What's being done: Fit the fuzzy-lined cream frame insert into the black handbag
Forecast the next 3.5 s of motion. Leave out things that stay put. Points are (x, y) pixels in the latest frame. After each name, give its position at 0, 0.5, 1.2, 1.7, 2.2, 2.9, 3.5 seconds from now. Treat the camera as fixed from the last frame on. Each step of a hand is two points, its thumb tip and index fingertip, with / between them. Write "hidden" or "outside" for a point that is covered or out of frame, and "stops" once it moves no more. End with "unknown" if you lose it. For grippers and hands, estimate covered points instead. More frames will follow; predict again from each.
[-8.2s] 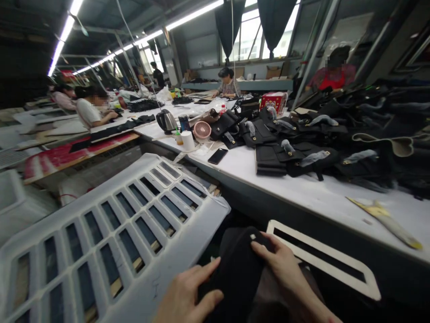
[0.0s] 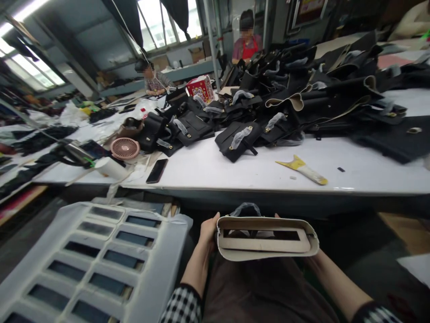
black handbag: (265, 237) (254, 236) (251, 234) (250, 232) (253, 233) stops
cream slotted frame: (265, 240) (256, 238) stops
left hand: (221, 213)/(219, 225) (212, 218)/(219, 232) (220, 230)/(214, 245) (215, 229)/(213, 243) (216, 231)/(216, 244) (219, 225)/(216, 246) (218, 225)/(213, 245)

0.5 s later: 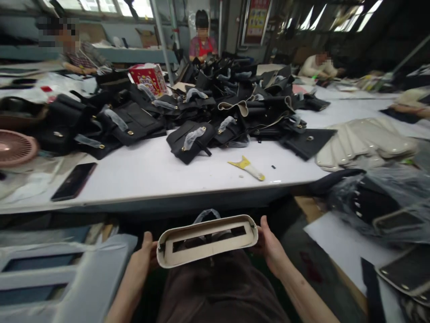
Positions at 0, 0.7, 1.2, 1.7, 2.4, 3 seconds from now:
left hand: (159, 231)/(169, 245) (168, 244)/(161, 263) (163, 243)/(161, 260) (165, 245)/(165, 260) (167, 239)/(163, 264) (165, 239)/(160, 263)
right hand: (262, 218)/(245, 229) (252, 226)/(255, 240) (254, 227)/(255, 237) (251, 225)/(252, 236) (245, 226)/(252, 239) (245, 227)/(253, 239)

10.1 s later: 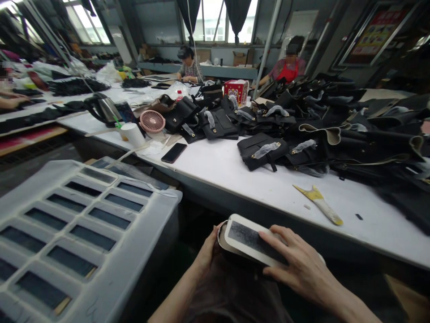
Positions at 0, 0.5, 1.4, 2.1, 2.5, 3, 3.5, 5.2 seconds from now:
black handbag: (258, 251) (262, 249) (266, 254) (267, 250) (269, 247) (271, 253) (266, 249) (262, 249)
cream insert with dark fuzzy lining: (262, 245) (264, 247) (269, 253) (270, 250) (271, 248) (272, 253) (268, 250) (268, 249)
right hand: (270, 264)/(260, 233) (257, 251)/(249, 240) (237, 246)/(235, 229) (236, 246)/(236, 227) (237, 246)/(238, 226) (236, 247)/(237, 227) (237, 247)/(241, 227) (319, 251)/(304, 262)

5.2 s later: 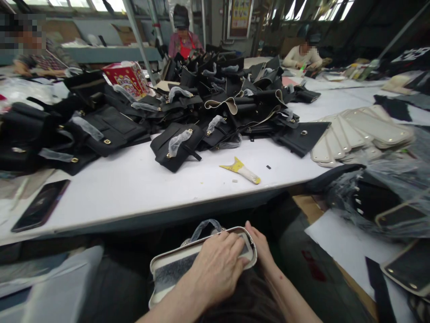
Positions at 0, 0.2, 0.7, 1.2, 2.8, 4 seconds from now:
black handbag: (202, 262) (200, 263) (195, 257) (194, 259) (229, 243) (201, 261)
cream insert with dark fuzzy lining: (200, 266) (198, 268) (194, 263) (195, 268) (235, 246) (201, 266)
left hand: (248, 259)/(247, 254) (239, 261)/(242, 257) (235, 260)/(241, 256) (239, 248)/(241, 248) (234, 232)/(245, 234) (220, 242)/(226, 230)
right hand: (249, 222)/(244, 237) (246, 242)/(253, 253) (248, 238)/(250, 255) (249, 241)/(245, 254) (239, 242)/(240, 248) (219, 216)/(220, 226)

